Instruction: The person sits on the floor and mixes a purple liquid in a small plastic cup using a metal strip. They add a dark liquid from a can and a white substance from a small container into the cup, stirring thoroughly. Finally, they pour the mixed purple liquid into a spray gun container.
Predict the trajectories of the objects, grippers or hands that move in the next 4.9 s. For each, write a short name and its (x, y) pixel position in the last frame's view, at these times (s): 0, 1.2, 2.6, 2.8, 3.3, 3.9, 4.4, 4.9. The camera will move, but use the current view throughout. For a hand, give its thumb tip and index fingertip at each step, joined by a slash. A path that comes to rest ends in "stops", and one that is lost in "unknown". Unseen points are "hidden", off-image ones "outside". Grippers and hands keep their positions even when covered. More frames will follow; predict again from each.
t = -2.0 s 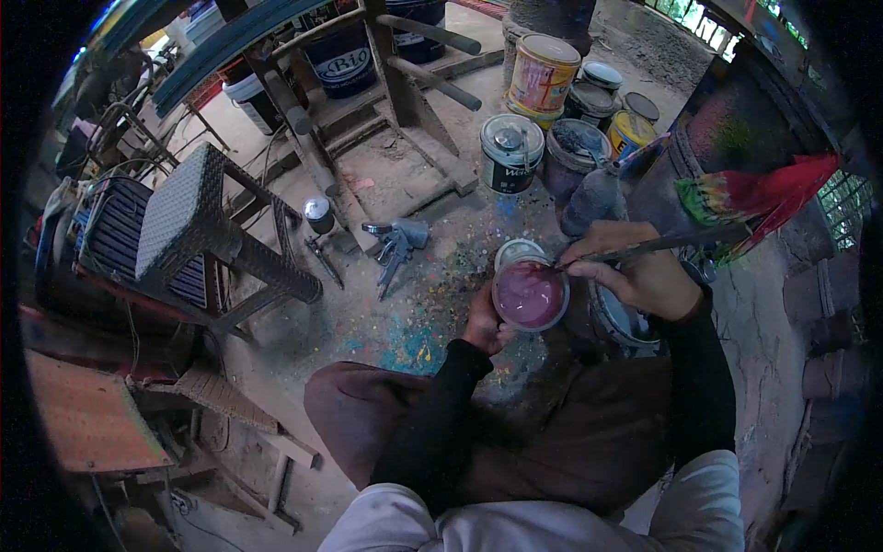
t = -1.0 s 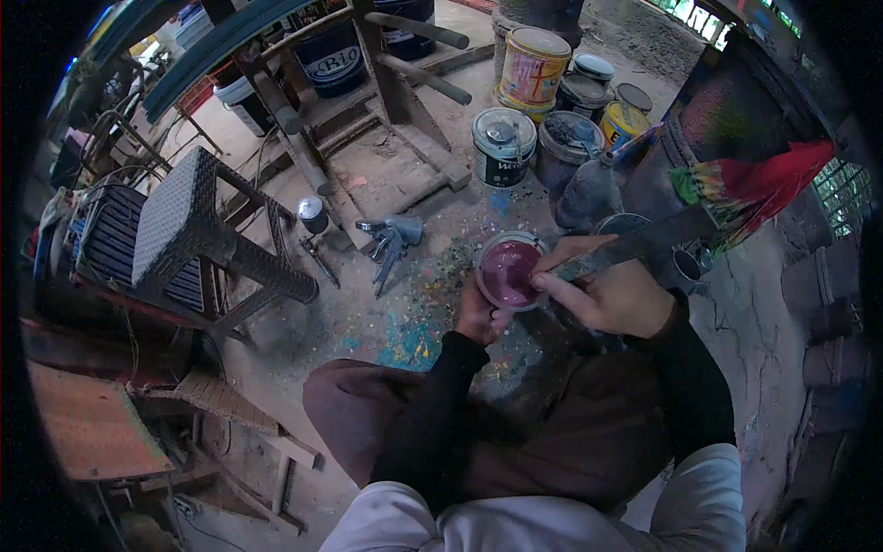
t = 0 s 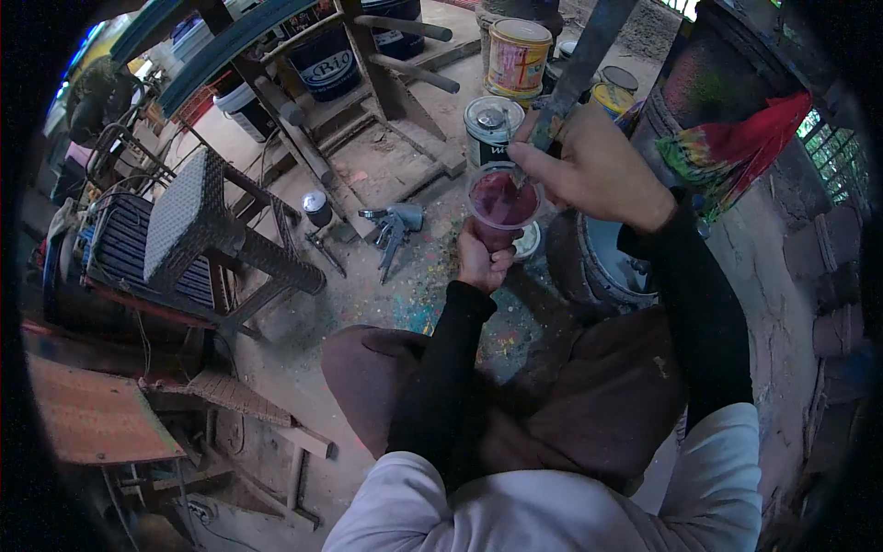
clear plastic cup of purple paint: (502, 203) (509, 212) (503, 231) (503, 232) (505, 247) (498, 255) (503, 275) (507, 275)
flat metal stirring strip: (573, 80) (591, 112) (585, 174) (588, 172) (612, 178) (607, 207) (593, 224) (601, 221)
left hand: (476, 215)/(509, 215) (475, 219)/(514, 220) (478, 235)/(501, 230) (481, 235)/(501, 230) (473, 238)/(495, 227) (474, 240)/(502, 234) (470, 253)/(499, 249) (480, 254)/(506, 253)
right hand: (525, 156)/(552, 160) (526, 174)/(535, 174) (543, 198)/(546, 199) (547, 195)/(549, 194) (540, 205)/(542, 202) (541, 223)/(541, 217) (535, 252)/(536, 250) (543, 241)/(541, 240)

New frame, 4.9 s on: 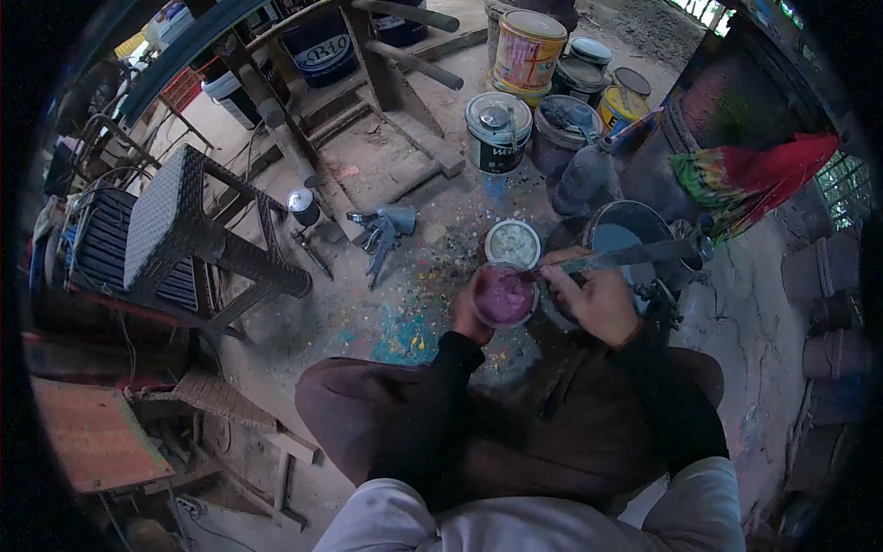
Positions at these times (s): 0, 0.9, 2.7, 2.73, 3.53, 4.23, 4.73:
clear plastic cup of purple paint: (504, 295) (503, 296) (449, 309) (446, 310) (455, 303) (463, 297) (474, 286)
flat metal stirring strip: (614, 258) (599, 251) (453, 407) (451, 408) (469, 396) (484, 385) (509, 360)
small can of dark paint: (512, 253) (512, 253) (512, 252) (506, 255) (514, 250) (515, 228) (516, 213)
round white can lid: (512, 244) (512, 244) (514, 245) (506, 250) (501, 340) stops
left hand: (475, 272)/(504, 271) (478, 270)/(505, 270) (423, 291)/(442, 283) (422, 292)/(441, 283) unknown
right hand: (548, 276)/(546, 273) (546, 277)/(546, 277) (530, 263)/(529, 272) (525, 270)/(525, 278) (530, 261)/(532, 266) (543, 236)/(550, 245) (560, 213)/(569, 221)

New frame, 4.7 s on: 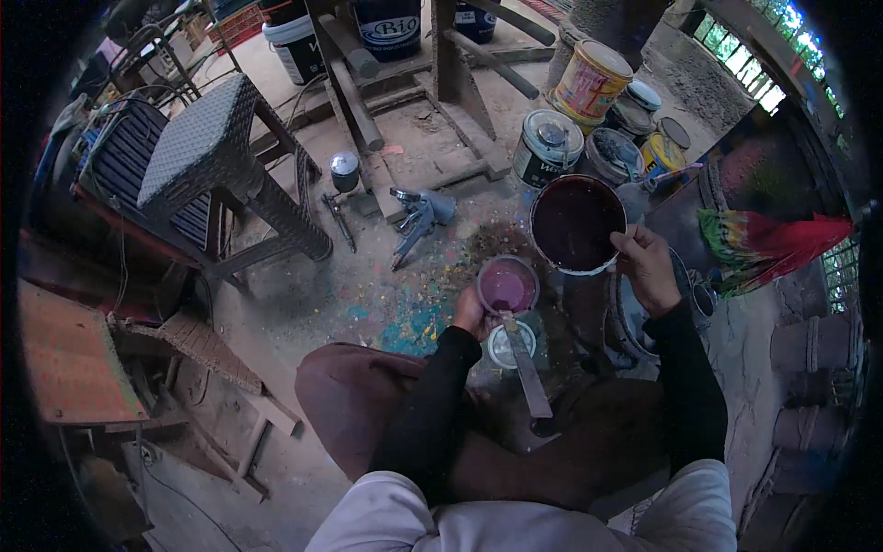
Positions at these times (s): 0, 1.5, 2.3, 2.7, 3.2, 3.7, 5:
small can of dark paint: (578, 225) (557, 238) (554, 236) (555, 233) (555, 237) (558, 238) (566, 228)

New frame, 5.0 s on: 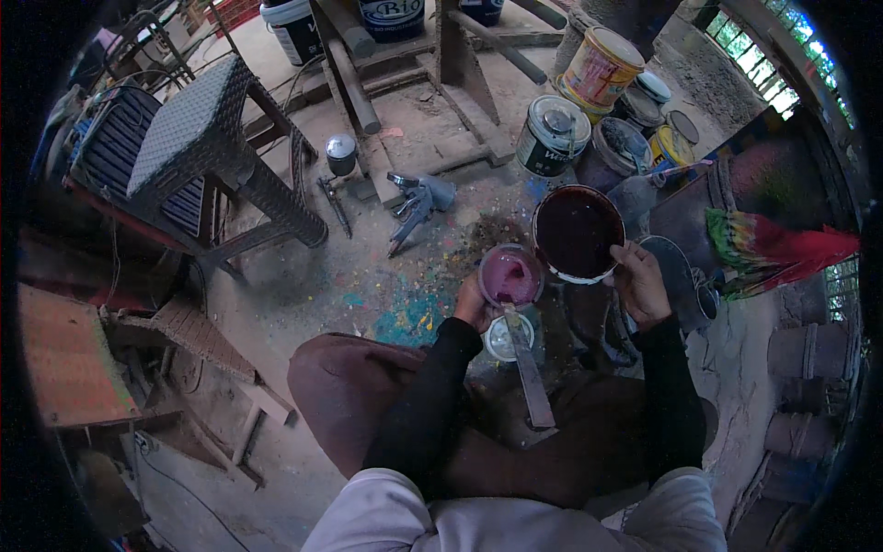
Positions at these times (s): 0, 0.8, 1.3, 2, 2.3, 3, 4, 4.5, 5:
clear plastic cup of purple paint: (510, 277) (483, 281) (474, 284) (476, 289) (477, 284) (491, 279) (494, 283) (475, 280) (465, 287)
flat metal stirring strip: (527, 367) (497, 388) (490, 396) (494, 400) (492, 390) (515, 377) (503, 385) (479, 385) (464, 398)
small can of dark paint: (578, 235) (551, 243) (544, 249) stops
round white can lid: (506, 338) (506, 338) (506, 338) (506, 338) (506, 338) (506, 338) (506, 338) (502, 337) (508, 302)
left hand: (489, 264)/(506, 261) (460, 263)/(475, 258) (450, 266)/(466, 260) (451, 271)/(467, 266) (453, 266)/(470, 261) (467, 264)/(486, 260) (468, 266)/(488, 262) (452, 261)/(470, 254) (444, 267)/(460, 259)
right hand: (618, 245)/(616, 250) (564, 265)/(559, 263) (554, 286)/(551, 293) (540, 274)/(529, 234) (541, 270)/(527, 237) (529, 328)/(510, 267) (548, 341)/(534, 292) (500, 349)/(497, 314) (504, 335)/(511, 282)

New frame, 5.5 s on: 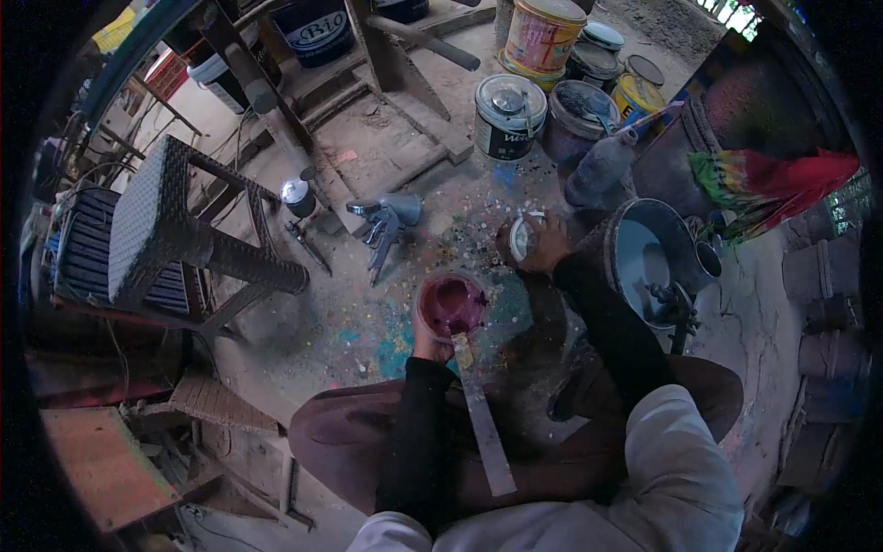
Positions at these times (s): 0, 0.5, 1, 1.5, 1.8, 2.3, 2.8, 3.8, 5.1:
clear plastic cup of purple paint: (453, 305) (445, 303) (440, 304) (432, 317) (433, 319) (443, 314) (461, 291) (481, 283) (467, 283)
flat metal stirring strip: (481, 417) (464, 408) (451, 410) (442, 426) (442, 427) (450, 424) (455, 389) (487, 376) (456, 372)
small can of dark paint: (516, 243) (516, 243) (531, 245) (531, 211) (538, 168) (544, 173) stops
round white can lid: (526, 237) (529, 238) (535, 240) (535, 206) (541, 158) (549, 159) stops
left hand: (425, 285)/(446, 273) (419, 289)/(439, 277) (418, 293)/(434, 283) (417, 307)/(428, 295) (417, 302)/(432, 296) (423, 295)/(454, 289) (447, 272)/(469, 265) (462, 280)/(478, 270) (456, 271)/(475, 265)
right hand: (526, 267)/(526, 215) (521, 271)/(521, 226) (548, 251)/(548, 254) (544, 224)/(546, 222) (543, 173)/(547, 174) (547, 189)/(522, 194) (616, 272)/(621, 275) (621, 237)/(619, 250) (648, 236)/(648, 242)

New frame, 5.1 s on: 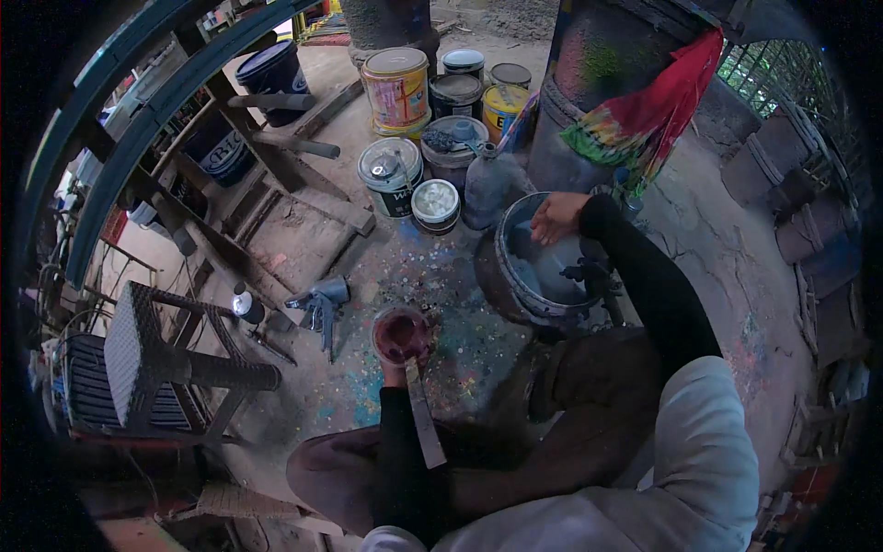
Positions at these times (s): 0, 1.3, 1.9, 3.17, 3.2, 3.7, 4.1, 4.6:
clear plastic cup of purple paint: (402, 335) (376, 332) (370, 314) (415, 327) (410, 331) (426, 338) (432, 339) (433, 344)
flat metal stirring strip: (422, 414) (367, 410) (356, 360) (443, 405) (443, 409) (471, 343) (479, 296) (476, 312)
red and green tie-dye cloth: (651, 113) (661, 114) (702, 113) (671, 120) stops
left hand: (388, 329)/(403, 318) (378, 338)/(392, 327) (391, 329)/(396, 315) (402, 324)/(414, 313) (399, 328)/(413, 316) (403, 330)/(424, 319) (403, 333)/(427, 321) (402, 341)/(422, 327)
right hand: (535, 230)/(539, 234) (692, 131)/(689, 134) (709, 141)/(702, 134) (671, 217)/(680, 211) (654, 231)/(661, 216) (440, 357)/(420, 344) (448, 348)/(440, 334) (441, 348)/(431, 341)

